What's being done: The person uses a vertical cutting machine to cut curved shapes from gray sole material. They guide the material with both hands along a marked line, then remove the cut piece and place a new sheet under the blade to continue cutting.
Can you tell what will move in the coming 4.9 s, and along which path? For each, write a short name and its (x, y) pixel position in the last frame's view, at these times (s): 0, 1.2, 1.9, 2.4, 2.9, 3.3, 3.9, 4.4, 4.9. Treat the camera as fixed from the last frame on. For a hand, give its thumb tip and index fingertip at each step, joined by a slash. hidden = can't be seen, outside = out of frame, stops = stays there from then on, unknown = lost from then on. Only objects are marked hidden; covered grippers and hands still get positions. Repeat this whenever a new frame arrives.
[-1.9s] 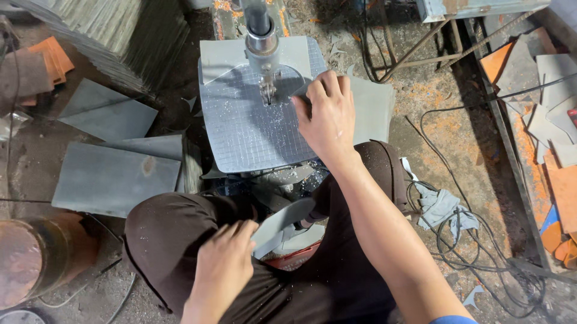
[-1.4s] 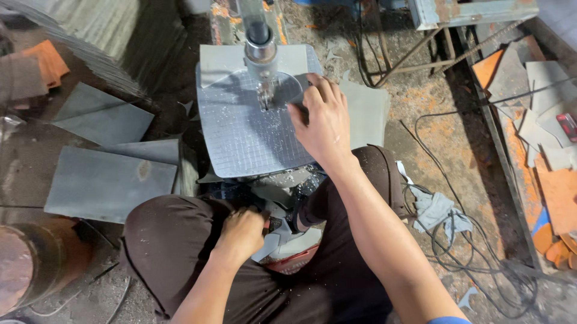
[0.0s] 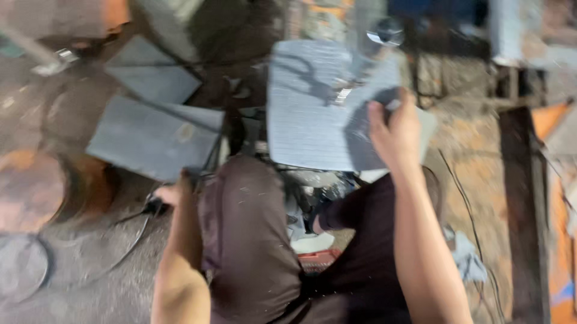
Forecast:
large rectangular gray sheet with marked curves: (155, 138) (321, 181) (356, 172) (362, 163) (362, 164) (361, 168) (357, 171) (362, 169) (364, 168)
left hand: (184, 162)/(157, 184) (366, 262)/(356, 269) (329, 203)/(330, 199) (286, 168)/(263, 137) (303, 159)/(295, 124) (306, 154)/(301, 125) (297, 142)/(296, 115) (302, 142)/(302, 118) (304, 141)/(302, 117)
right hand: (376, 110)/(402, 95) (417, 180)/(421, 161) (387, 193)/(404, 165) (355, 181)/(368, 149) (365, 182)/(373, 150) (385, 176)/(394, 144) (385, 207)/(382, 195) (399, 203)/(393, 193) (404, 197)/(396, 190)

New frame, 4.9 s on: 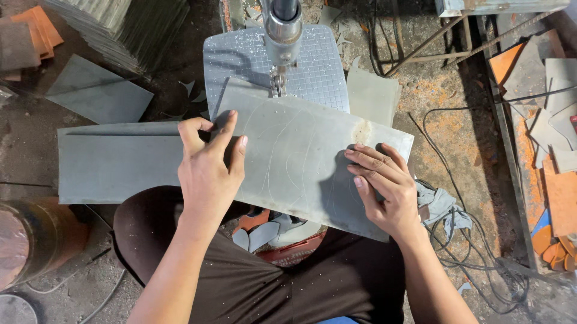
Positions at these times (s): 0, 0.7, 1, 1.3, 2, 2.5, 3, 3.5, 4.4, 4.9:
large rectangular gray sheet with marked curves: (308, 157) (305, 157) (305, 157) (306, 156) (304, 155) (302, 154) (300, 153) (298, 150) stops
left hand: (243, 142)/(234, 117) (241, 137)/(234, 113) (239, 136)/(233, 112) (239, 133)/(233, 109) (235, 127)/(231, 106) (233, 124)/(230, 104) (230, 118)/(228, 100) (227, 115)/(225, 97) (225, 108)/(224, 92) (224, 106)/(223, 90)
right hand: (360, 176)/(350, 170) (357, 175)/(349, 172) (356, 175)/(349, 172) (354, 177)/(349, 172) (298, 168)/(295, 130) (296, 165)/(293, 127) (298, 156)/(300, 115) (306, 151)/(304, 114) (300, 143)/(299, 107) (299, 140)/(298, 103)

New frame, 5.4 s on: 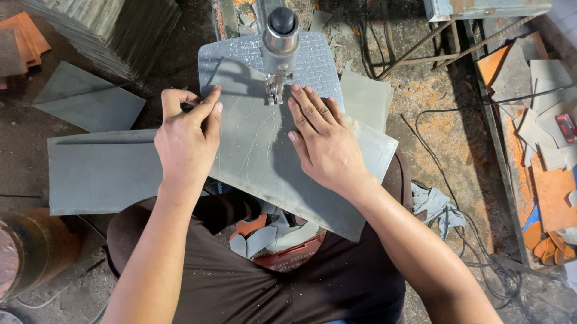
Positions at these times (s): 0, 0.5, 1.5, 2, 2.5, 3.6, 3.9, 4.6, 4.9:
large rectangular gray sheet with marked curves: (292, 148) (292, 145) (294, 140) (293, 139) (295, 169) (313, 153) (312, 149) (311, 146) (312, 144)
left hand: (219, 107)/(218, 91) (219, 107)/(219, 90) (218, 104)/(216, 87) (217, 104)/(215, 86) (220, 140)/(218, 122) (265, 180)/(235, 145) (264, 179)/(234, 148) (268, 176)/(237, 148) (264, 173)/(235, 148)
right hand: (294, 134)/(291, 99) (294, 132)/(291, 96) (295, 124)/(289, 89) (295, 121)/(289, 87) (297, 158)/(293, 122) (338, 138)/(332, 106) (336, 133)/(328, 103) (332, 125)/(324, 94) (332, 124)/(324, 94)

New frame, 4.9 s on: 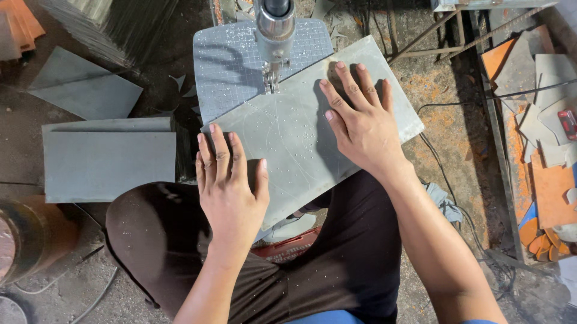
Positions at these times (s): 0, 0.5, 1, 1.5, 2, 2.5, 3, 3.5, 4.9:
large rectangular gray sheet with marked curves: (309, 133) (309, 132) (308, 131) (306, 132) (307, 129) (307, 126) (310, 120) (311, 116) (310, 111)
left hand: (260, 161)/(230, 136) (259, 158)/(229, 131) (252, 153)/(224, 126) (249, 150)/(222, 122) (252, 150)/(225, 123) (252, 151)/(228, 123) (257, 148)/(233, 123) (260, 146)/(250, 120) (259, 133)/(250, 107)
right hand: (331, 114)/(323, 82) (305, 125)/(309, 87) (302, 123)/(306, 83) (301, 121)/(305, 83) (303, 116)/(303, 79) (303, 111)/(300, 74) (302, 103)/(297, 67) (301, 100)/(298, 65) (299, 90)/(297, 54)

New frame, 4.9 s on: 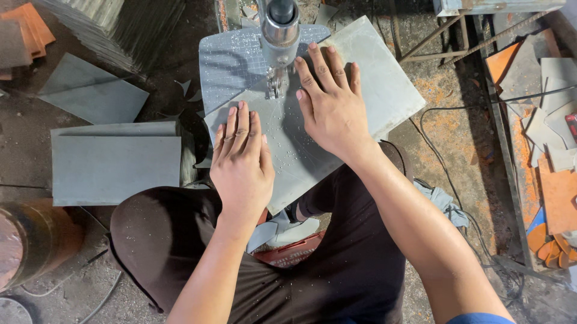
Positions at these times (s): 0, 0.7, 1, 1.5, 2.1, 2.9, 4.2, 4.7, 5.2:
large rectangular gray sheet with marked curves: (313, 115) (313, 111) (313, 110) (312, 110) (315, 130) (311, 115) (282, 155) (263, 149) (255, 146)
left hand: (261, 138)/(253, 112) (262, 131)/(254, 107) (262, 130)/(254, 106) (261, 128)/(253, 104) (259, 143)/(255, 118) (255, 123)/(250, 100) (229, 136)/(237, 114) (262, 136)/(236, 96) (256, 135)/(232, 95)
right hand: (302, 95)/(299, 59) (301, 89)/(301, 54) (300, 86)/(301, 53) (301, 86)/(301, 53) (307, 109)/(310, 73) (307, 109)/(307, 75) (315, 163)/(313, 123) (301, 167)/(302, 126) (297, 169)/(298, 131)

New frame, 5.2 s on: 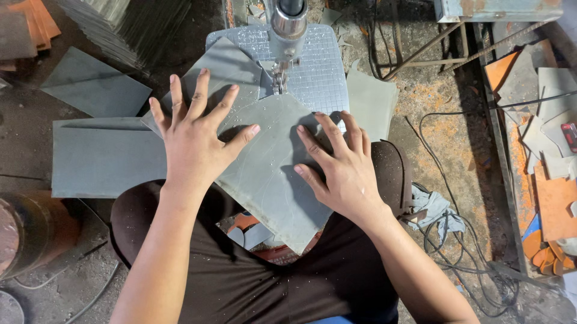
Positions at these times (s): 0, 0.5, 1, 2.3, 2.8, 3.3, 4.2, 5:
large rectangular gray sheet with marked curves: (258, 144) (258, 141) (252, 139) (251, 136) (251, 135) stops
left hand: (259, 133)/(237, 93) (259, 129)/(241, 89) (257, 126)/(241, 86) (255, 117)/(238, 81) (254, 115)/(239, 79) (254, 114)/(238, 78) stops
right hand: (298, 167)/(300, 130) (299, 165)/(301, 130) (294, 166)/(297, 130) (296, 157)/(297, 125) (295, 156)/(296, 124) (296, 153)/(295, 123) (301, 146)/(297, 120) (305, 140)/(299, 115)

